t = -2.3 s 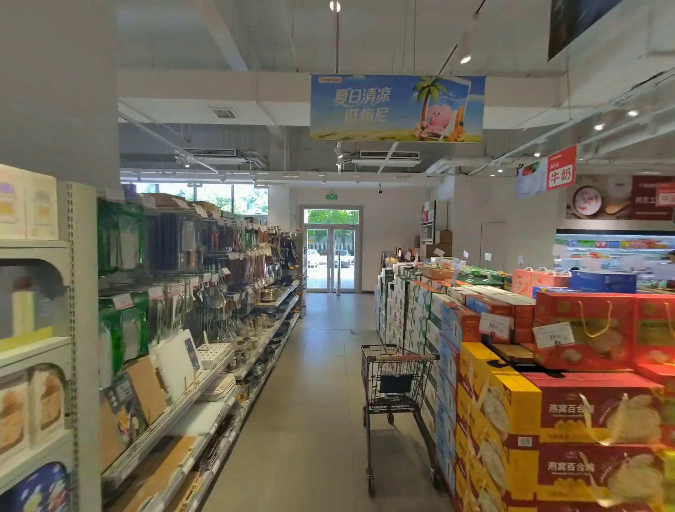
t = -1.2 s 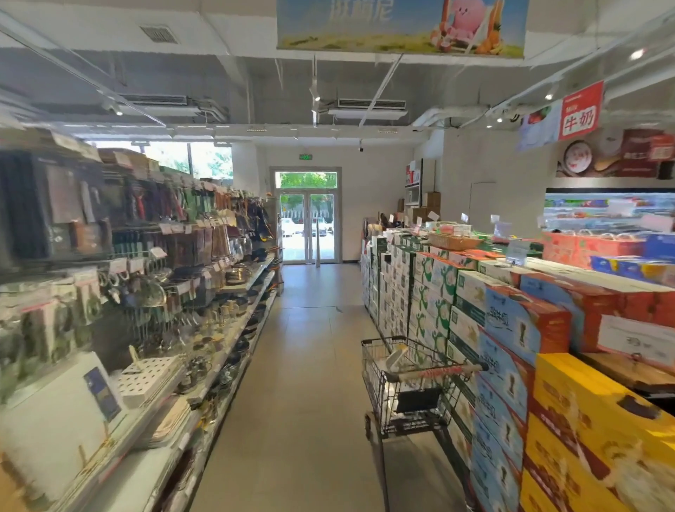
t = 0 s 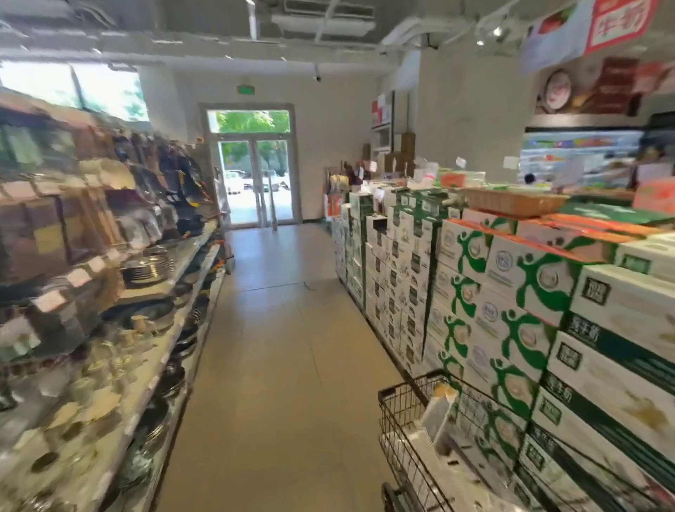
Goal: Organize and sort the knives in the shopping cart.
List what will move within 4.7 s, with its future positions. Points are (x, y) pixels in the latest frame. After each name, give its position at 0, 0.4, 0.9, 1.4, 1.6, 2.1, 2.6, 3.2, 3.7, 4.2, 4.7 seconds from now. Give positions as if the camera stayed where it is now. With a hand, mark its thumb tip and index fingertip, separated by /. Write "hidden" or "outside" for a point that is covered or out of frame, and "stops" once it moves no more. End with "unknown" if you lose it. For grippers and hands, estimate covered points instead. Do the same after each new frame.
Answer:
black-handled cleaver in black package: hidden (438, 486) (438, 486) (438, 486) (438, 486) (438, 488) (464, 427) (510, 413) (484, 386) (446, 353) (412, 355)

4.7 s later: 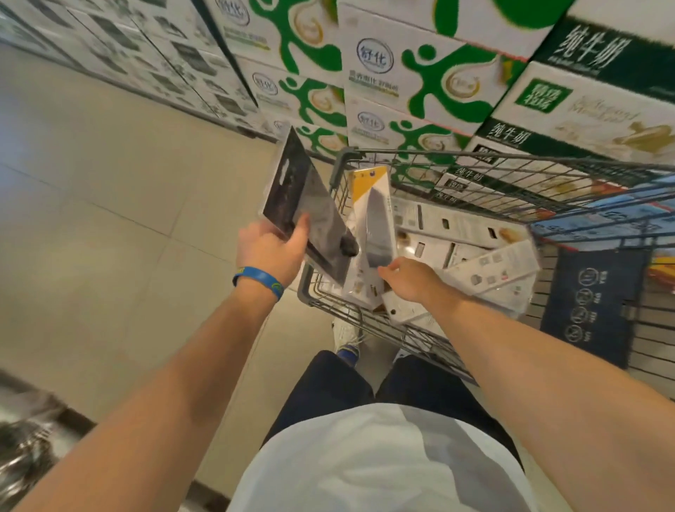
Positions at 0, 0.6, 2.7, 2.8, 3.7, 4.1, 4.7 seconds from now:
black-handled cleaver in black package: (313, 214) (316, 224) (311, 243) (311, 238) stops
wood-handled knife in yellow-white package: (373, 230) (377, 229) (460, 268) (458, 261) (447, 220) stops
wood-handled knife in yellow-white package: (475, 277) (475, 277) hidden hidden (470, 282) (436, 229) (421, 268)
left hand: (304, 213)/(286, 256) (310, 222)/(300, 252) (343, 251)/(340, 237) (363, 264)/(359, 250) (390, 283)/(389, 274) (380, 260)/(383, 265) (413, 275)/(410, 279)
right hand: (379, 268)/(388, 272) (369, 220)/(396, 209) (509, 271)/(495, 273) (504, 268)/(498, 269) (446, 307)/(430, 268) (427, 221)/(423, 231) (416, 267)/(415, 286)

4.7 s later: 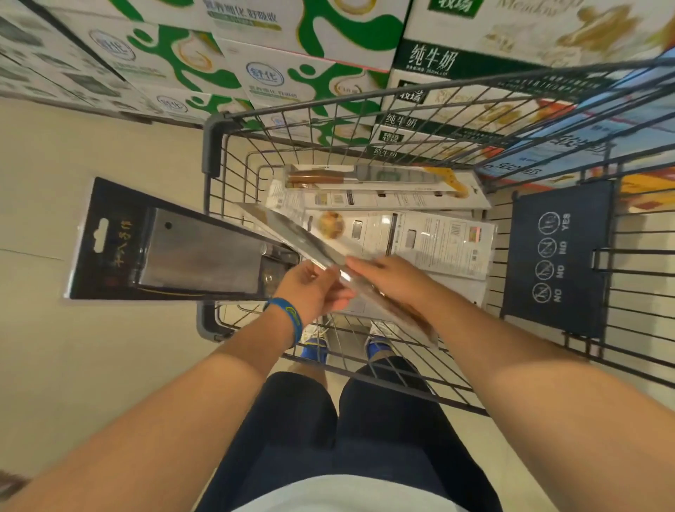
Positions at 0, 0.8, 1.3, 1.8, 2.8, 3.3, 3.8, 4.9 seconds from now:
black-handled cleaver in black package: (190, 250) (190, 250) (185, 244) (178, 292) hidden hidden hidden hidden
wood-handled knife in yellow-white package: (337, 269) (398, 183) stops
steel-handled cleaver in black package: (406, 238) (409, 238) (400, 241) (388, 213) (509, 163) outside outside outside
left hand: (341, 270)/(338, 276) (362, 213)/(359, 205) (309, 239)/(301, 231) (284, 274)/(278, 267) (392, 197)/(350, 204) outside outside outside
right hand: (344, 259)/(351, 278) (391, 233)/(388, 213) (384, 214)/(377, 196) (383, 202)/(382, 195) (654, 139)/(567, 140) outside outside outside

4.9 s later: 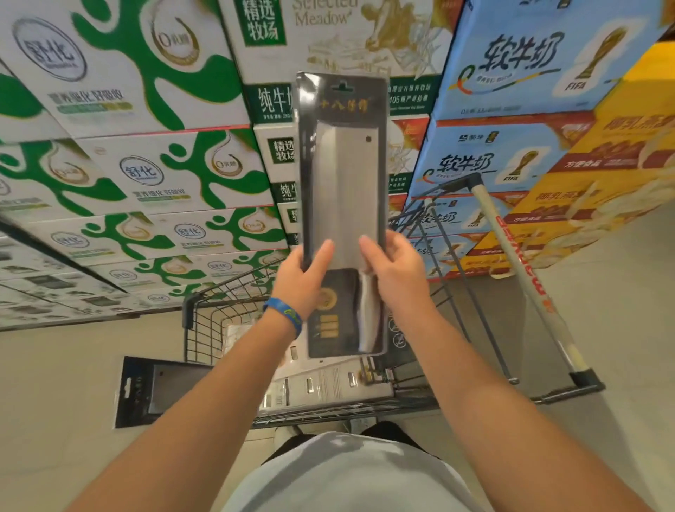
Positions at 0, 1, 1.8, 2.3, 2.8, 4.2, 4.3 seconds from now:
steel-handled cleaver in black package: (343, 211) (371, 308) (381, 318) stops
black-handled cleaver in black package: (306, 359) (306, 359) (318, 344) (312, 336) (262, 352) (260, 200) (264, 205)
left hand: (330, 242)/(325, 262) (318, 321)/(323, 336) (279, 371)/(291, 339) (276, 361)/(283, 348) (240, 325)/(215, 354) (178, 205)/(215, 211) (210, 212)/(228, 211)
right hand: (360, 240)/(362, 233) (378, 286)/(374, 302) (307, 373)/(304, 391) (303, 370)/(313, 359) (293, 348)/(307, 357) (280, 202)/(283, 210) (284, 202)/(286, 211)

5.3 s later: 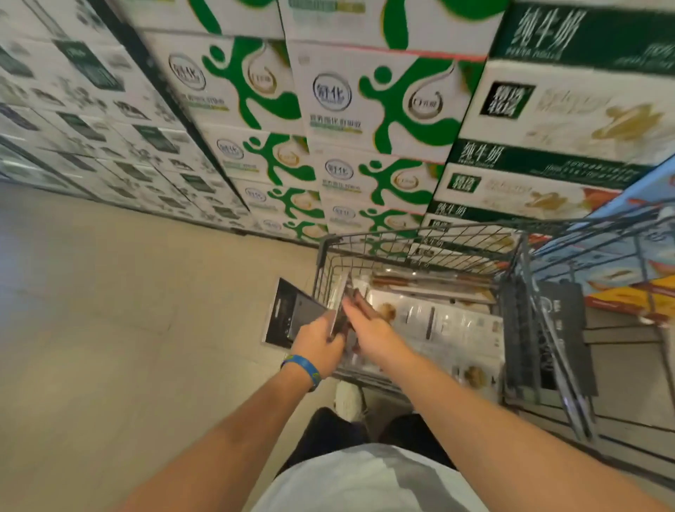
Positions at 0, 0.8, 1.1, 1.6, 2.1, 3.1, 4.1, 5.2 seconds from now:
black-handled cleaver in black package: (342, 308) (305, 318) (304, 318) (301, 315) (298, 313) (312, 323) stops
steel-handled cleaver in black package: (432, 322) (432, 322) (432, 322) (428, 309) (425, 314) (411, 306) (580, 250) outside
left hand: (339, 329)/(340, 331) (343, 326)/(340, 315) (339, 333)/(339, 317) (336, 315)/(332, 309) (333, 323)/(329, 305) (398, 326)/(381, 302) (524, 222)/(498, 199) (548, 195)/(538, 205)
right hand: (343, 296)/(348, 287) (357, 341)/(350, 351) (400, 355)/(404, 330) (421, 339)/(427, 334) (400, 359)/(412, 338) (416, 327)/(425, 328) (532, 176)/(537, 165) (658, 288)/(638, 279)

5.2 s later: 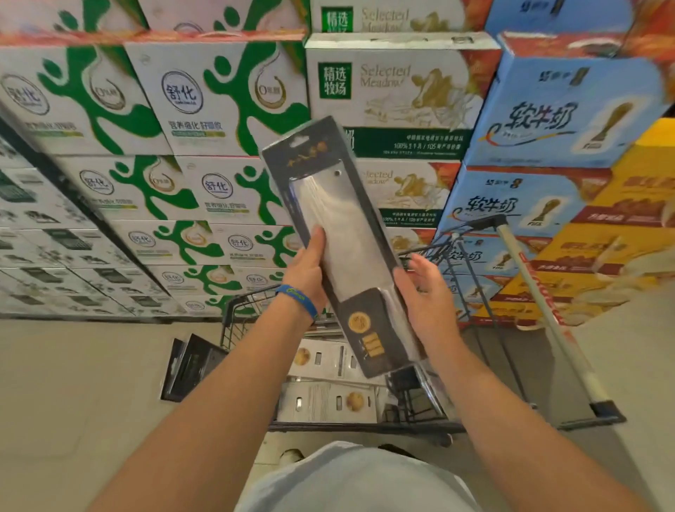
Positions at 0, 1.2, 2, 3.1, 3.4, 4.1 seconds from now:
steel-handled cleaver in black package: (343, 248) (392, 318) hidden (384, 310) stops
black-handled cleaver in black package: (332, 361) (332, 361) (341, 360) (299, 315) (316, 288) (336, 281)
left hand: (323, 228)/(336, 237) (310, 357)/(318, 363) (295, 386)/(295, 383) (273, 342)/(280, 360) (292, 291)/(298, 303) (332, 324)/(330, 287)
right hand: (398, 271)/(399, 271) (394, 311)/(397, 315) (330, 386)/(335, 356) (307, 317)/(305, 323) (338, 275)/(329, 290) (355, 251)/(322, 260)

